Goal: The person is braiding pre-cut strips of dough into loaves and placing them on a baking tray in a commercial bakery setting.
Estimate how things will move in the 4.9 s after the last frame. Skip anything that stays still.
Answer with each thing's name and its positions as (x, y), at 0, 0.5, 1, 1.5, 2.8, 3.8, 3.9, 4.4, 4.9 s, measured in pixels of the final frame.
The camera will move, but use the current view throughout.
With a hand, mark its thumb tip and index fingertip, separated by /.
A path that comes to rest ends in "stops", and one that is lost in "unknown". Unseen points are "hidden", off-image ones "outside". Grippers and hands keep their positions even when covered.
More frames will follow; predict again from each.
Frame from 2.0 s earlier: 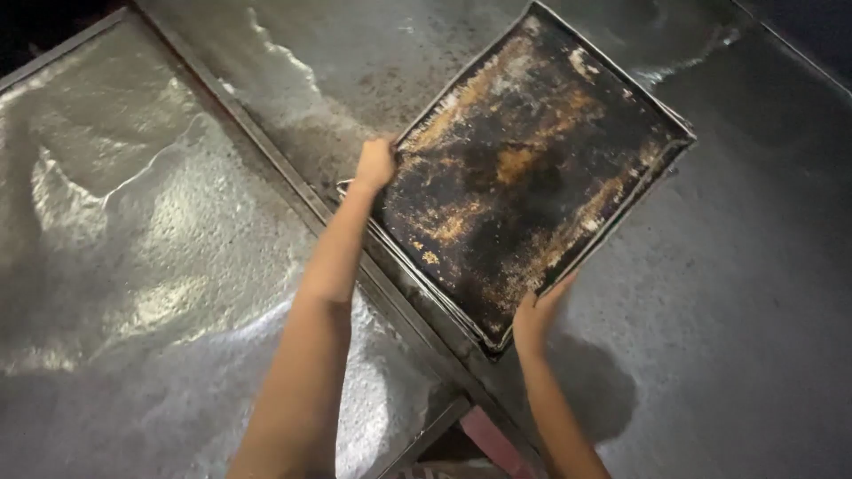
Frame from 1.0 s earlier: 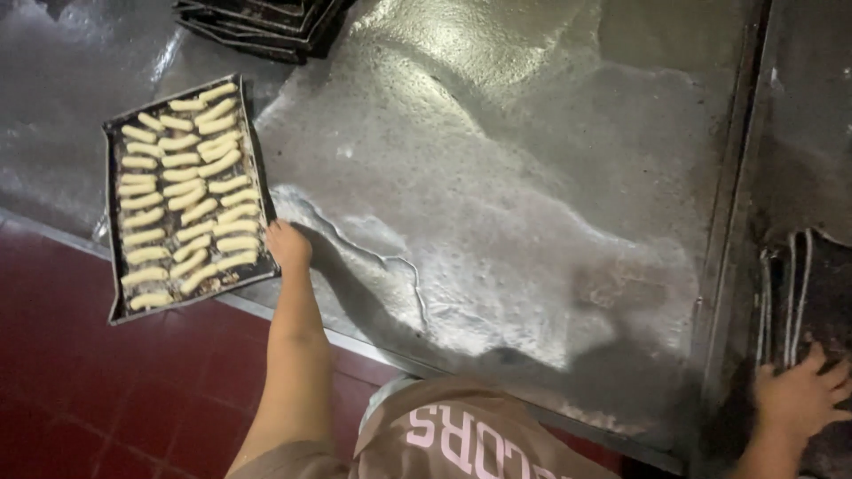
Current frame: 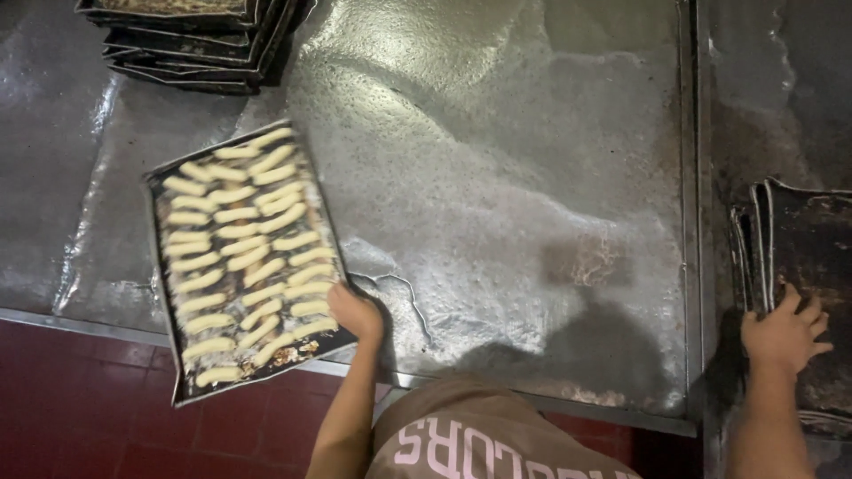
baking tray of dough strips: (244, 259) (354, 201) (374, 201) (371, 208) stops
three-strand dough braid: hidden hidden hidden hidden (600, 296) (573, 302) (577, 299) (559, 300) (573, 312)
left hand: (350, 302)/(343, 286) (362, 312)/(370, 289) (398, 277)/(397, 260) (446, 266)/(446, 267) (554, 312)/(549, 306) (572, 318)/(568, 285) (572, 309)/(565, 279) (542, 317)/(532, 285) (571, 325)/(577, 286)
right hand: (752, 316)/(793, 290) (742, 304)/(787, 287) (606, 277)/(611, 259) (500, 205)/(497, 192) (589, 294)/(596, 283) (574, 285)/(573, 281) (600, 306)/(588, 305) (562, 282)/(572, 272) (555, 377)/(552, 359)

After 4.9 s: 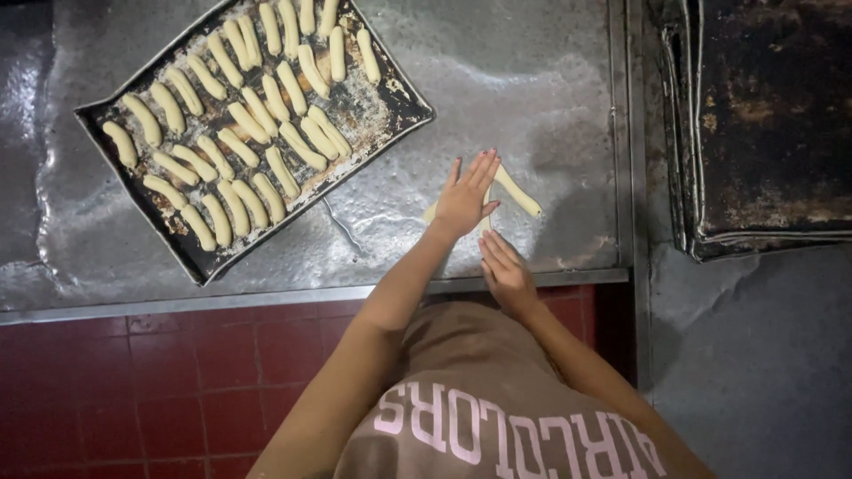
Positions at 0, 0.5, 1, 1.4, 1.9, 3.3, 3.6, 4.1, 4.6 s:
three-strand dough braid: (495, 189) (487, 194) (478, 193) (481, 195) (482, 198) (510, 206) (511, 209) (570, 202) (796, 169)
left hand: (499, 203)/(499, 160) (435, 219)/(427, 214) (456, 202)/(450, 193) (504, 284)/(511, 262) (470, 210)/(459, 206) (482, 192)/(483, 183) (484, 207)/(497, 190) (550, 181)/(545, 179) (747, 142)/(749, 138)
right hand: (483, 259)/(476, 242) (550, 216)/(553, 207) (480, 236)/(487, 207) (495, 216)/(493, 205) (495, 231)/(502, 214) (537, 224)/(536, 216) (533, 228)/(542, 212) (586, 220)/(589, 217) (806, 205)/(817, 205)

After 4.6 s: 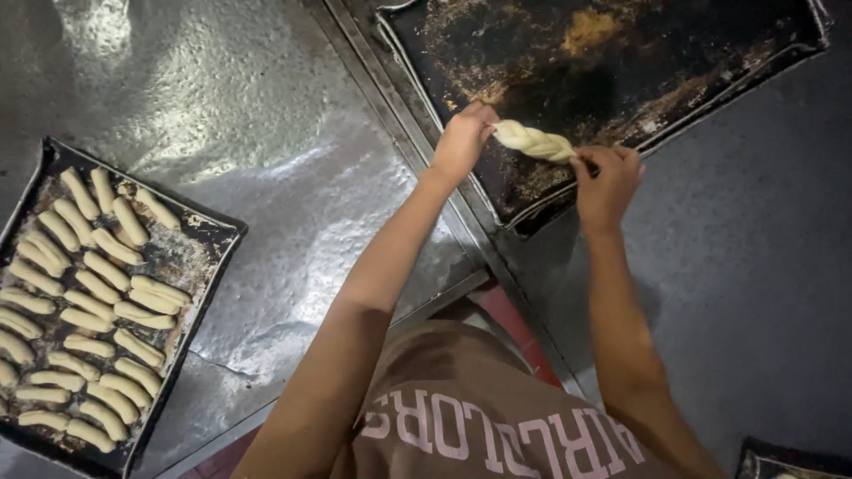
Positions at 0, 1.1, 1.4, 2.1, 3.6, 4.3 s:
three-strand dough braid: (532, 141) (516, 160) stops
three-strand dough braid: hidden hidden (155, 306) (138, 330) (301, 269) (275, 279)
left hand: (497, 127)/(496, 124) (173, 324)/(157, 318) (134, 315)/(110, 312) (128, 359)/(122, 356) (308, 277)/(284, 252) (280, 326)/(253, 302)
right hand: (574, 155)/(582, 152) (219, 251)/(214, 245) (137, 292)/(132, 279) (133, 319)/(123, 304) (330, 271)/(337, 255) (341, 318)/(341, 311)

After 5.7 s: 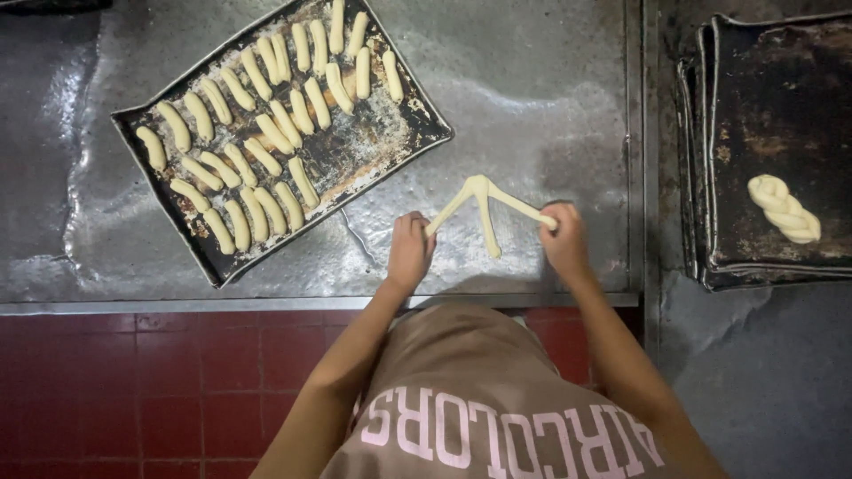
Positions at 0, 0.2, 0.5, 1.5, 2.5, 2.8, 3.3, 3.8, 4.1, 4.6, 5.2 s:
three-strand dough braid: (482, 202) (472, 201) (474, 205) (475, 212) (502, 215) (509, 211) outside outside stops
left hand: (435, 235)/(427, 228) (428, 220)/(422, 217) (461, 228)/(454, 220) (468, 243)/(458, 237) (479, 222)/(486, 199) (497, 203)/(492, 198) outside (823, 179)/outside (666, 147)/(688, 128) (347, 183)/(350, 170) (337, 72)/(326, 61)
right hand: (545, 221)/(542, 213) (480, 237)/(483, 218) (488, 258)/(492, 227) (487, 245)/(495, 236) (530, 235)/(538, 215) (556, 220)/(554, 218) outside outside (814, 160)/(834, 147) (401, 86)/(400, 77) (361, 47)/(362, 41)

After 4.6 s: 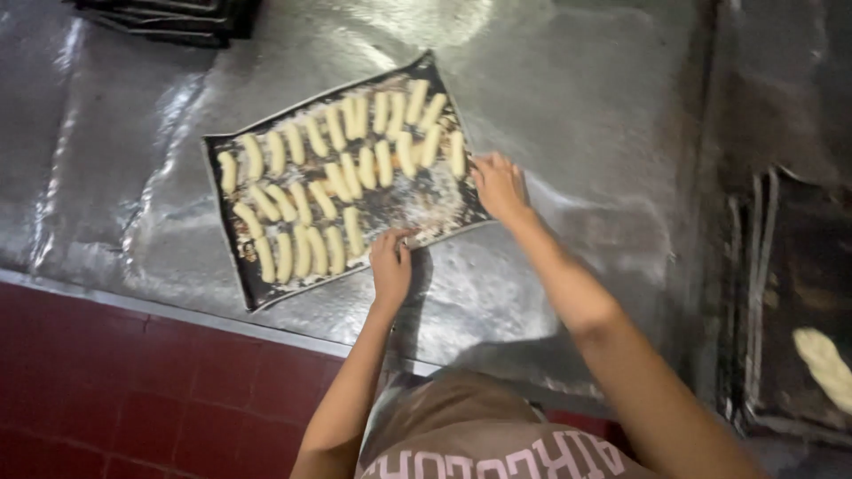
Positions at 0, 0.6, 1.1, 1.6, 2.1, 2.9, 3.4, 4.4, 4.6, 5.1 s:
three-strand dough braid: hidden (429, 150) (445, 163) (583, 308) (547, 280) (557, 278) (531, 272) (539, 281) stops
left hand: (402, 244)/(408, 234) (414, 141)/(406, 130) (417, 153)/(417, 152) (563, 286)/(563, 270) (509, 302)/(512, 288) (549, 281)/(557, 252) (478, 312)/(497, 286) (510, 293)/(507, 262) (477, 302)/(471, 299) (541, 335)/(546, 317)
right hand: (473, 170)/(473, 161) (444, 129)/(446, 124) (453, 160)/(462, 153) (580, 308)/(581, 300) (553, 276)/(560, 270) (583, 320)/(594, 308) (530, 258)/(531, 254) (576, 313)/(579, 300) (598, 314)/(598, 304) (574, 308)/(573, 294)

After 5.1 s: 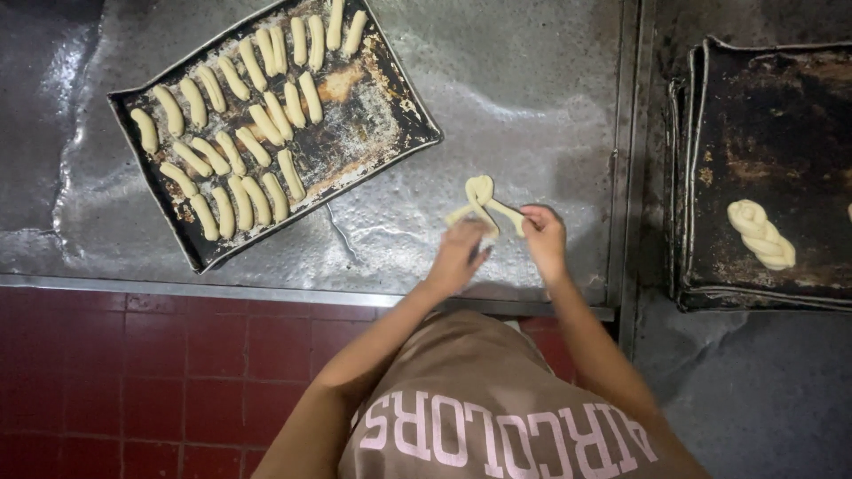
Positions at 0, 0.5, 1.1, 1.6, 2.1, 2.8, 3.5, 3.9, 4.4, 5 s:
three-strand dough braid: (760, 234) (760, 234) (760, 234) (760, 234) (760, 234) (760, 234) (760, 234) (760, 234) (765, 236) (803, 237)
three-strand dough braid: (481, 204) (479, 207) (486, 209) (501, 211) (522, 217) outside outside stops
left hand: (490, 251)/(493, 232) (479, 243)/(469, 233) (470, 213)/(491, 188) (478, 205)/(479, 189) (500, 199)/(496, 191) outside outside (841, 208)/outside (750, 210)/(760, 209) (757, 198)/(772, 175)
right hand: (525, 222)/(522, 208) (491, 235)/(494, 224) (495, 234)/(501, 226) (527, 236)/(534, 222) (548, 234)/(552, 233) outside outside outside (760, 258)/(797, 235) (796, 263)/(844, 249)

